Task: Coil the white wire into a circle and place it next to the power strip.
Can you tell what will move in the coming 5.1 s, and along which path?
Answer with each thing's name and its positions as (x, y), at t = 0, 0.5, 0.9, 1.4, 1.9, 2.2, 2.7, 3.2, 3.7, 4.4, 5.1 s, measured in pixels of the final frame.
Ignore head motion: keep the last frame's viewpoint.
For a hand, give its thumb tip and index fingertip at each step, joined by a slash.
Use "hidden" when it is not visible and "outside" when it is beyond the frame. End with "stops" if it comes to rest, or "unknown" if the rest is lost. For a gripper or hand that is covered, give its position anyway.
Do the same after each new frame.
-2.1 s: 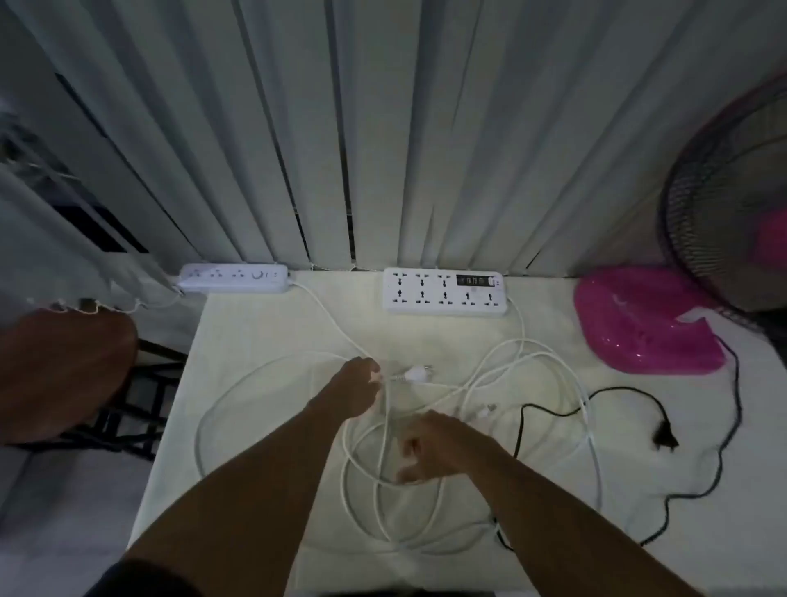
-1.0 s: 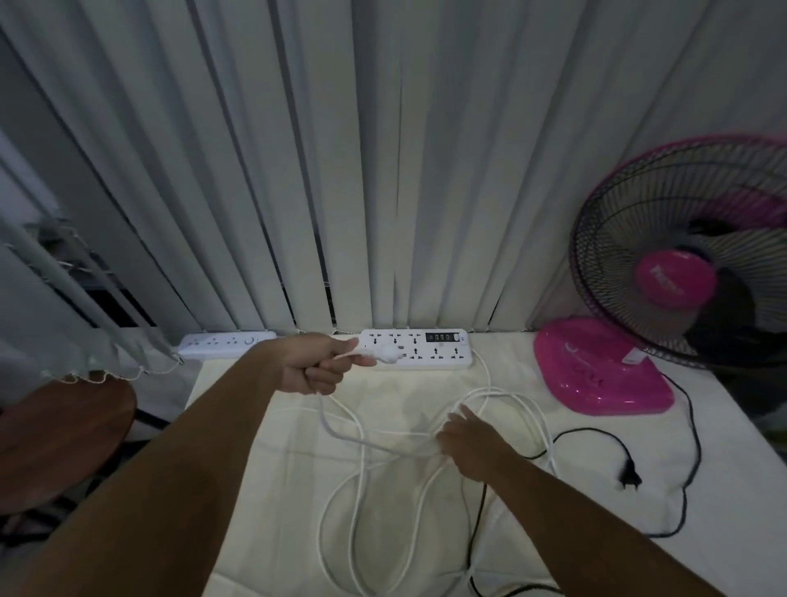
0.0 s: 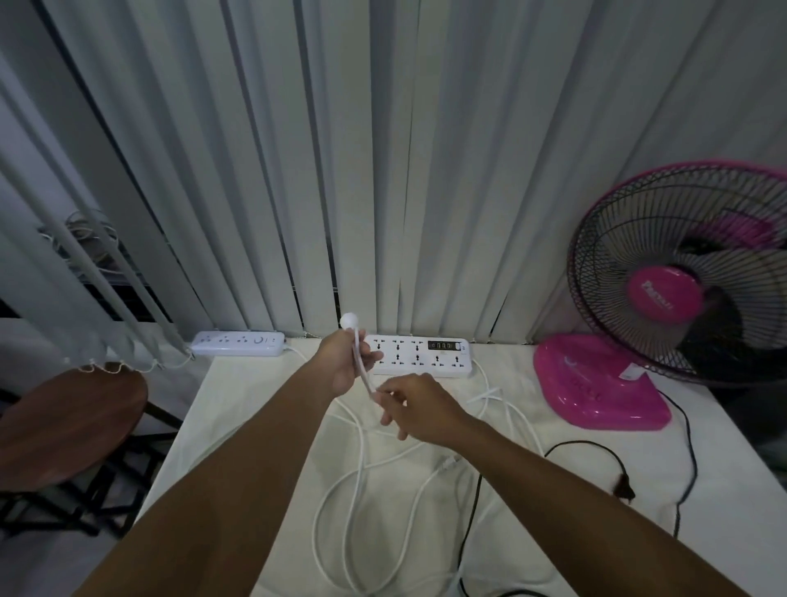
white power cord with round plug: (362, 433) (361, 433) (358, 436) (351, 430) (342, 430) (332, 394) (345, 404) (354, 409) (330, 402) (309, 358) (313, 349)
left hand: (351, 334)/(368, 337) (348, 321)/(346, 334) (341, 316)/(340, 336) (341, 338)/(343, 360) (319, 328)/(338, 337) (320, 326)/(342, 335) (302, 309)/(301, 325) (302, 319)/(297, 332) (315, 351)/(334, 367) (281, 334)/(293, 337) (285, 320)/(286, 333)
right hand: (375, 393)/(376, 408) (480, 423)/(458, 409) (438, 386)/(454, 397) (388, 339)/(401, 341) (332, 357)/(330, 363) (340, 385)/(332, 419) (396, 448)/(394, 451) (412, 418)/(414, 447) (354, 349)/(358, 344) (310, 372)/(320, 374) (343, 331)/(355, 329)

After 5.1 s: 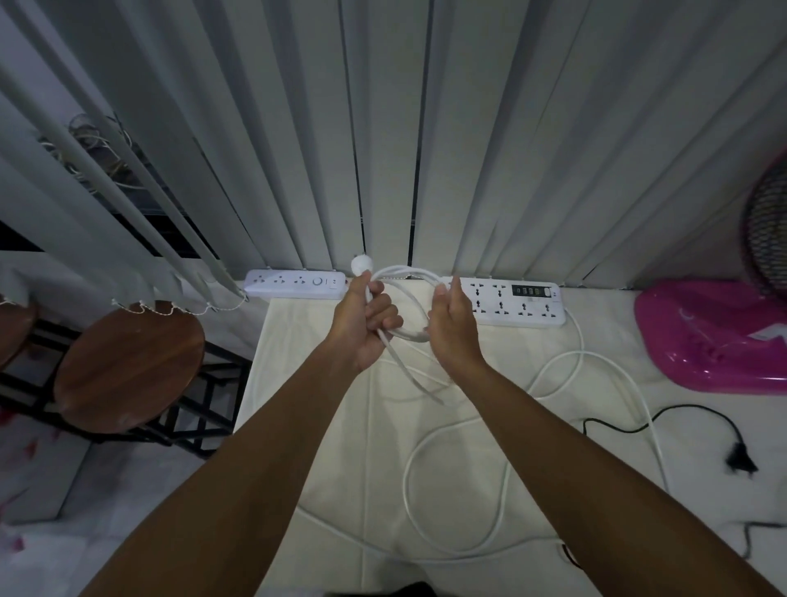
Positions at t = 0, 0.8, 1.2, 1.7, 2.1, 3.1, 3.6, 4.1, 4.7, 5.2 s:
white power cord with round plug: (406, 308) (366, 285) (338, 288) (362, 298) (365, 292) (372, 281) (385, 280) (384, 296) (377, 287) (388, 298)
left hand: (372, 274)/(379, 292) (320, 242)/(329, 256) (292, 240)/(300, 257) (348, 261)/(341, 296) (361, 277)/(379, 289) (344, 265)/(341, 280) (366, 264)/(367, 263) (355, 278)/(361, 272) (333, 302)/(331, 278) (353, 303)/(353, 273)
right hand: (441, 286)/(448, 279) (398, 372)/(395, 367) (426, 353)/(427, 342) (402, 296)/(408, 291) (377, 272)/(377, 262) (395, 283)/(395, 287) (404, 271)/(399, 274) (401, 296)/(411, 283) (370, 306)/(378, 281) (398, 338)/(405, 308)

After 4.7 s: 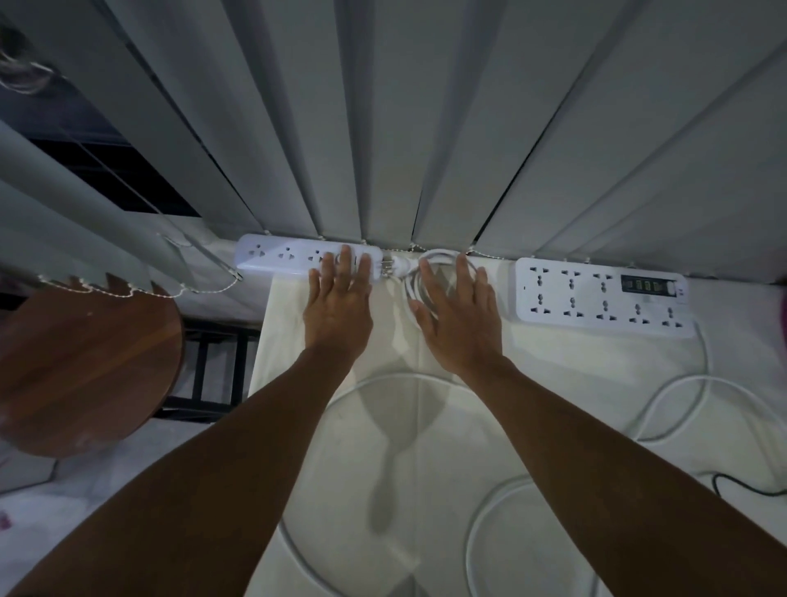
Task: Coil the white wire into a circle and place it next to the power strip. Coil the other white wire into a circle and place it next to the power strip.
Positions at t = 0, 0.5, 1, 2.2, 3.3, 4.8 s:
white power cord with round plug: (430, 276) (449, 300) stops
white power cord with flat plug: (507, 487) (507, 487) (507, 487) outside (618, 505) (683, 546)
left hand: (363, 290)/(359, 254) (399, 303)/(398, 255) (557, 524)/(554, 468) outside (610, 412)/(651, 414) (756, 482)/(745, 488)
right hand: (419, 301)/(430, 262) (463, 356)/(473, 310) (679, 557)/(651, 504) outside/(534, 575) (724, 519)/(689, 489) outside

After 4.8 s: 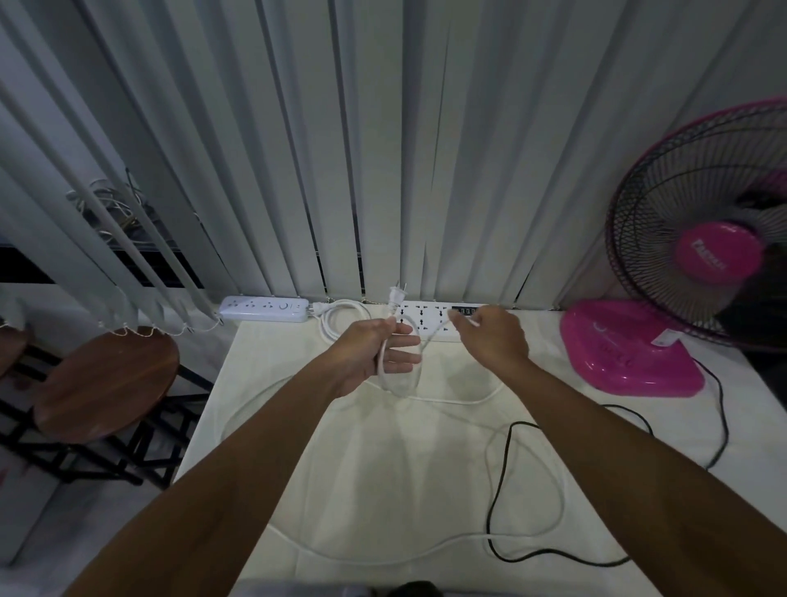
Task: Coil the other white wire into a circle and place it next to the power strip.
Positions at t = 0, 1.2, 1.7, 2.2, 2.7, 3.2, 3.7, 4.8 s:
white power cord with flat plug: (412, 388) (405, 357) (414, 380) (407, 379) (405, 376) (402, 359) (382, 354) (395, 351)
left hand: (394, 319)/(411, 337) (390, 291)/(413, 304) (377, 263)/(385, 289) (404, 312)/(421, 333) (399, 312)/(417, 327) (357, 275)/(365, 285) (353, 250)/(356, 263) (382, 295)/(408, 312)
right hand: (453, 308)/(472, 338) (414, 378)/(413, 388) (484, 423)/(479, 429) (450, 312)/(434, 320) (403, 345)/(403, 330) (424, 395)/(417, 397) (443, 398)/(453, 421) (392, 358)/(395, 344)

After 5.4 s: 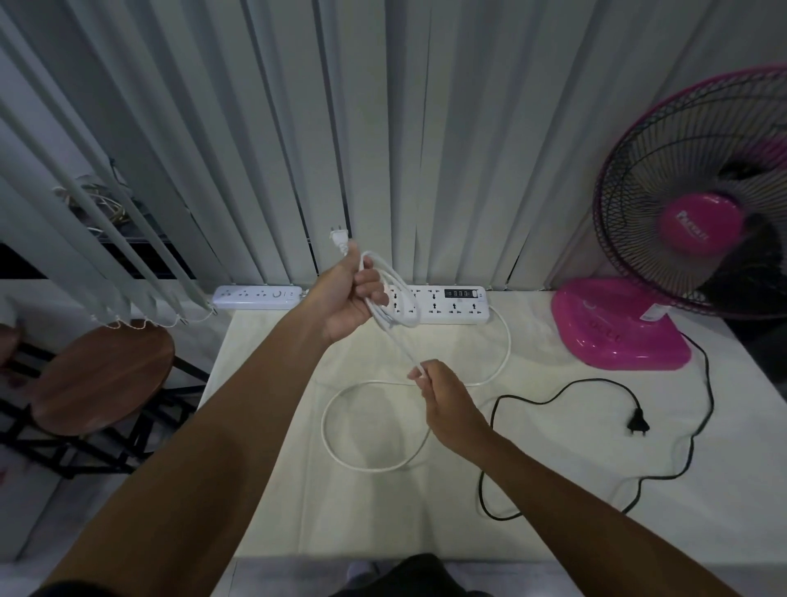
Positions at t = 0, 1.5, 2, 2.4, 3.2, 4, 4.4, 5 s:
white power cord with flat plug: (396, 326) (368, 311) (357, 296) (356, 329) (485, 292) (527, 294) (534, 293) (526, 297)
left hand: (360, 243)/(368, 264) (347, 266)/(366, 276) (316, 249)/(322, 256) (334, 272)/(333, 288) (464, 271)/(497, 280) (493, 276)/(526, 287) (503, 278)/(496, 274) (495, 299)/(513, 299)
right hand: (422, 378)/(412, 381) (380, 327)/(376, 312) (405, 410)/(401, 410) (436, 370)/(442, 376) (500, 314)/(494, 298) (544, 313)/(542, 307) (544, 292)/(543, 291) (547, 299)/(547, 276)

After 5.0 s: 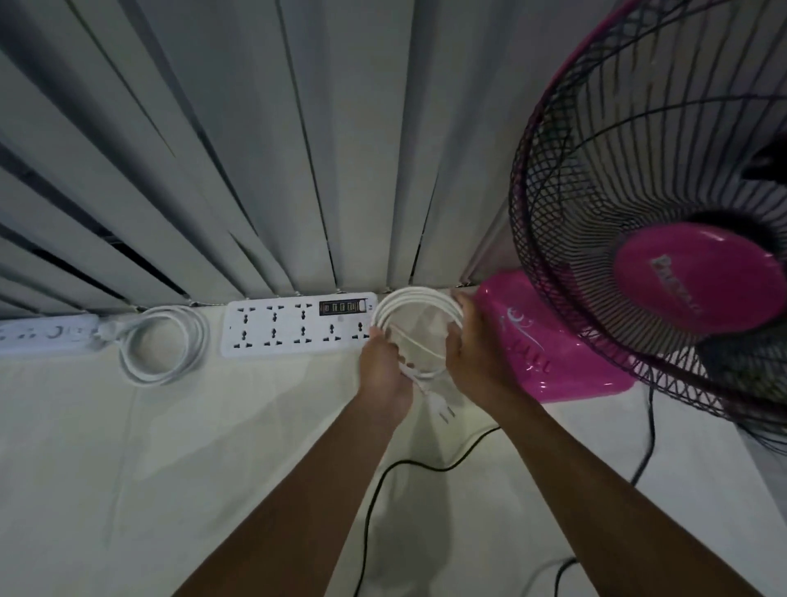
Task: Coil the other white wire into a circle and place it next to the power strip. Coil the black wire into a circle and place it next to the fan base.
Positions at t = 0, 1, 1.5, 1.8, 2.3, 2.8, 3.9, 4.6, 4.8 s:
white power cord with flat plug: (418, 332) (422, 324) (431, 323) (431, 323) (445, 331) stops
black fan power cord: (457, 463) (457, 463) (457, 463) (457, 463) (457, 463) outside outside outside outside
left hand: (378, 329)/(404, 328) (406, 357)/(396, 348) (385, 364)/(421, 336) (391, 367)/(420, 334) (396, 380)/(417, 334) (474, 452)/(483, 435) (571, 441)/(610, 475) (515, 432)/(523, 409) (517, 436)/(533, 440)
right hand: (451, 328)/(453, 291) (449, 304)/(448, 286) (445, 381)/(444, 372) (457, 367)/(448, 358) (470, 408)/(453, 382) (565, 484)/(584, 463) (513, 493)/(504, 418) (530, 525)/(551, 537) (564, 519)/(629, 565)

